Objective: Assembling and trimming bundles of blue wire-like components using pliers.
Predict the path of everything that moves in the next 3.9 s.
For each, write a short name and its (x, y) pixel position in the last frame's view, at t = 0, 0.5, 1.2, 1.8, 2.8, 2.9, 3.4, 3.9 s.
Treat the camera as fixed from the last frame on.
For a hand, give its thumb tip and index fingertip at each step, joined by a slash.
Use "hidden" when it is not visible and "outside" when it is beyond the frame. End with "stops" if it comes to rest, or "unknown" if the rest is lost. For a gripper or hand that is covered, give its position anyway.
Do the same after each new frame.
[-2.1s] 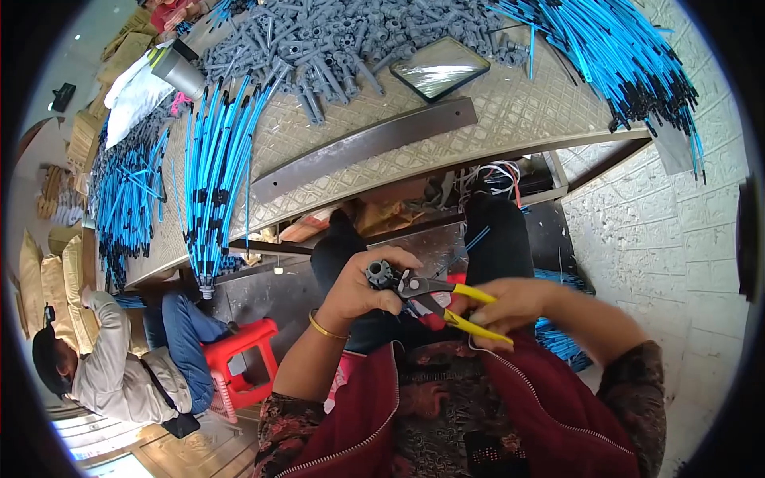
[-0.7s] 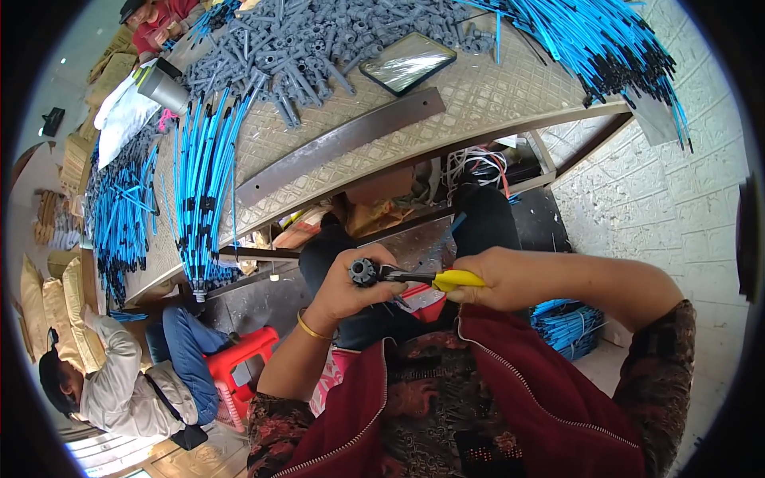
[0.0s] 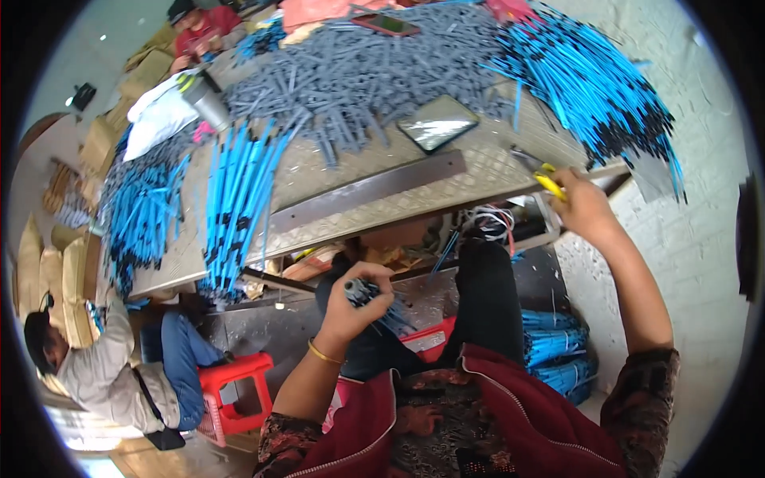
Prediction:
yellow-handled pliers: (538, 173) (537, 157) stops
blue rib assembly with gray hub: (380, 306) (381, 303) (373, 338) (369, 369) (377, 340) (378, 344) (385, 347) (391, 342)
left hand: (384, 297)/(381, 274) (246, 255)/(262, 234) (319, 316)/(332, 309) (351, 364)/(362, 369) (379, 331)/(380, 331) (375, 330)/(381, 330) (364, 326)/(376, 331) (306, 140)/(295, 136)
right hand: (544, 202)/(549, 182) (442, 301)/(431, 263) (373, 358)/(359, 332) (377, 389)/(370, 348) (393, 353)/(374, 321) (391, 356)/(373, 333) (394, 358)/(380, 347) (395, 352)/(379, 346)

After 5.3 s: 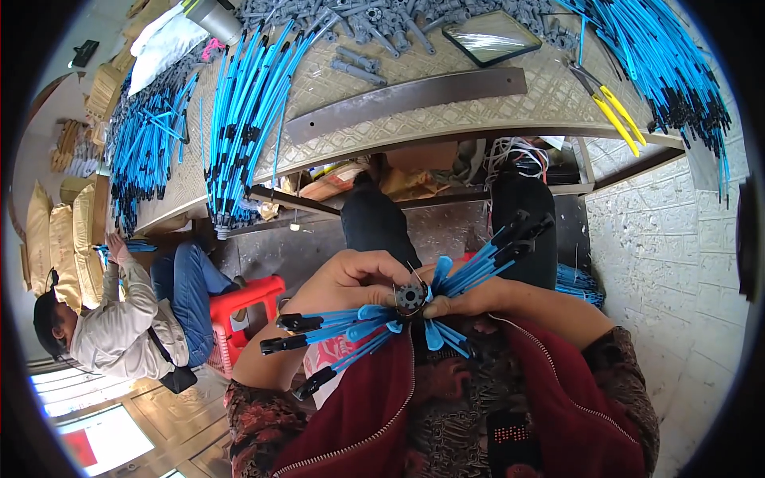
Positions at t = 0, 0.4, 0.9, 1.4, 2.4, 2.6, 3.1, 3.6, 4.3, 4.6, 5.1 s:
blue rib assembly with gray hub: (409, 311) (411, 310) (408, 314) (412, 326) (417, 322) (418, 325) (420, 349) (419, 260) (363, 263) (385, 280) (392, 274)
gray plastic runner hub: (409, 299) (411, 302) (409, 307) (406, 320) (411, 316) (413, 318) (421, 342) (420, 255) (363, 266) (381, 281) (386, 272)
left hand: (396, 298)/(408, 286) (401, 305)/(412, 296) (395, 318)/(409, 298) (401, 341)/(411, 303) (407, 330)/(405, 302) (409, 331)/(408, 304) (402, 352)/(404, 319) (335, 259)/(322, 241) (374, 275)/(366, 248) (398, 285)/(394, 267) (407, 274)/(397, 258)
right hand: (421, 316)/(417, 303) (420, 320)/(414, 307) (419, 317)/(415, 305) (418, 323)/(418, 312) (431, 310)/(423, 305) (432, 311)/(423, 305) (431, 340)/(414, 320) (427, 279)/(418, 252) (394, 319)/(381, 242) (432, 295)/(396, 260) (424, 275)/(411, 258)

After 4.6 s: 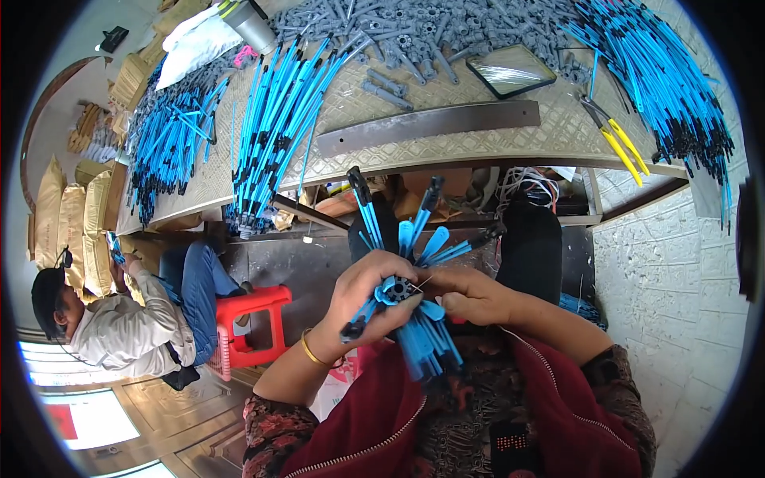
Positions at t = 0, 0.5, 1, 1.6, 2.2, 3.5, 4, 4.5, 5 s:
yellow-handled pliers: (613, 136) (613, 136) (613, 136) (598, 183) (459, 258) (450, 277) (474, 292) (475, 296) (454, 286)
blue rib assembly with gray hub: (400, 290) (406, 286) (414, 276) (400, 277) (401, 277) (387, 280) (404, 268) (406, 257) (389, 265)
gray plastic runner hub: (397, 290) (401, 283) (411, 282) (390, 275) (394, 274) (377, 276) (390, 270) (387, 264) (383, 262)
left hand: (412, 295)/(410, 277) (420, 286)/(413, 270) (425, 286)/(417, 271) (419, 294)/(406, 278) (428, 304)/(428, 253) (413, 306)/(414, 260) (420, 304)/(428, 259) (416, 297)/(428, 255) (412, 304)/(419, 265)
right hand: (443, 307)/(410, 273) (436, 288)/(426, 271) (464, 264)/(468, 268) (588, 217)/(591, 216) (507, 261)/(495, 240) (486, 283)/(480, 276) (499, 327)/(469, 311) (492, 326)/(470, 299) (492, 332)/(462, 294)

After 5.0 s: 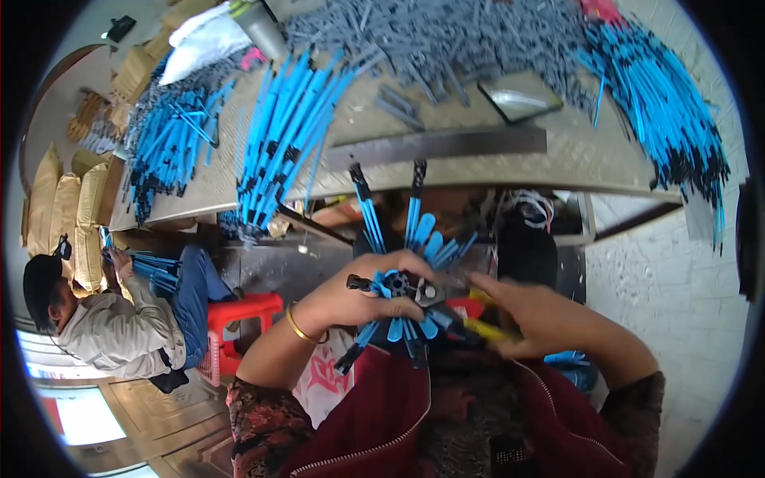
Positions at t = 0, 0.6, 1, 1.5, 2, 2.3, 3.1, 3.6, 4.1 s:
yellow-handled pliers: (460, 308) (460, 311) (471, 325) (456, 327) (478, 307) (505, 308) (621, 175) stops
blue rib assembly with gray hub: (398, 284) (410, 298) (417, 304) (413, 299) (423, 296) (444, 271) (305, 116) (300, 136) (300, 136)
gray plastic runner hub: (396, 283) (409, 294) (416, 300) (413, 297) (419, 298) hidden hidden hidden hidden
left hand: (422, 325)/(431, 288) (431, 335)/(444, 287) (436, 338)/(451, 295) (424, 342)/(446, 300) (437, 335)/(445, 301) (439, 305)/(442, 269) (322, 91)/(305, 73) (386, 109)/(375, 83) (303, 128)/(303, 119)
right hand: (495, 353)/(467, 315) (489, 346)/(467, 326) (498, 336)/(496, 352) (476, 339)/(471, 353) (492, 334)/(491, 334) (506, 328)/(500, 320) (639, 152)/(649, 143) (660, 149)/(664, 138) (628, 123)/(629, 120)

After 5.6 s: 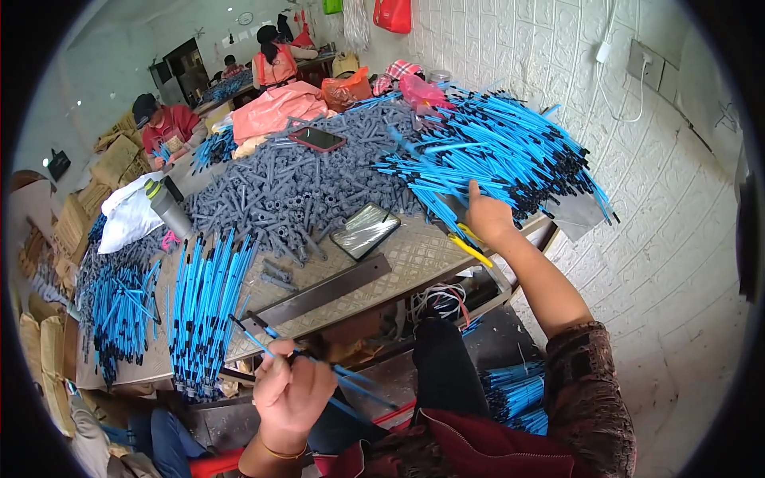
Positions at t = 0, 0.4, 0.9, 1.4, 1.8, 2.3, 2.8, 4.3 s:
bunch of loose blue ribs: (313, 364) (310, 354) (293, 321) (315, 351) (312, 344) (310, 300) (305, 293) (229, 375)
left hand: (277, 361)/(292, 339) (294, 342)/(300, 315) (271, 289)/(292, 291) (285, 340)/(291, 328) (302, 317)/(308, 298) (302, 252)/(299, 250) (295, 249)/(294, 251) (190, 373)/(183, 364)
right hand: (461, 213)/(474, 187) (451, 215)/(451, 200) (451, 290)/(452, 281) (468, 179)/(474, 174) (452, 174)/(460, 177) (410, 258)/(428, 262) (400, 285)/(416, 284) (373, 149)/(381, 145)

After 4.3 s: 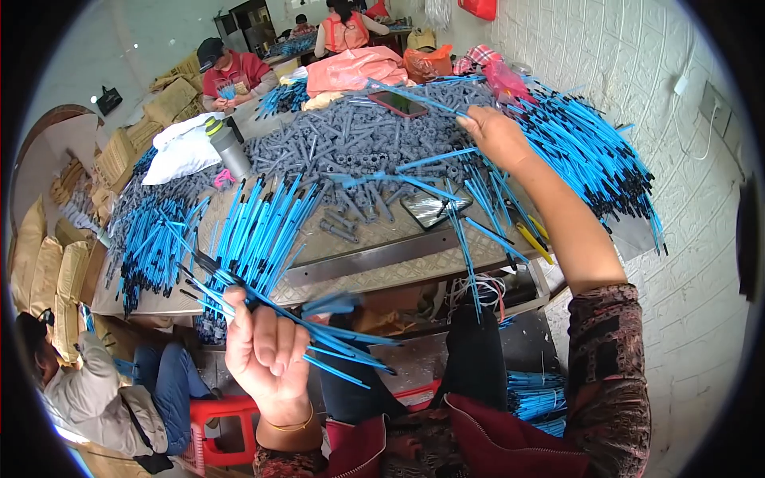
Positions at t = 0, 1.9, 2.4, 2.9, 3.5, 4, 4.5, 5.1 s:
bunch of loose blue ribs: (287, 320) (368, 292) (371, 329) (333, 295) (387, 340) (339, 309) (339, 297) (352, 305)
blue ribs with black joints: hidden (513, 201) (513, 201) (513, 201) (506, 185) (480, 159) (409, 304) (413, 299)
left hand: (241, 311)/(236, 301) (368, 269)/(358, 262) (336, 317)/(344, 304) (330, 272)/(335, 247) (347, 348)/(364, 322) (341, 301)/(348, 274) (343, 283)/(340, 267) (336, 282)/(339, 273)
right hand: (463, 124)/(471, 122) (467, 359)/(462, 354) (503, 244)/(512, 234) (539, 277)/(536, 282) (523, 219)/(530, 217) (523, 216)/(514, 224) (466, 340)/(453, 335) (458, 353)/(450, 349)

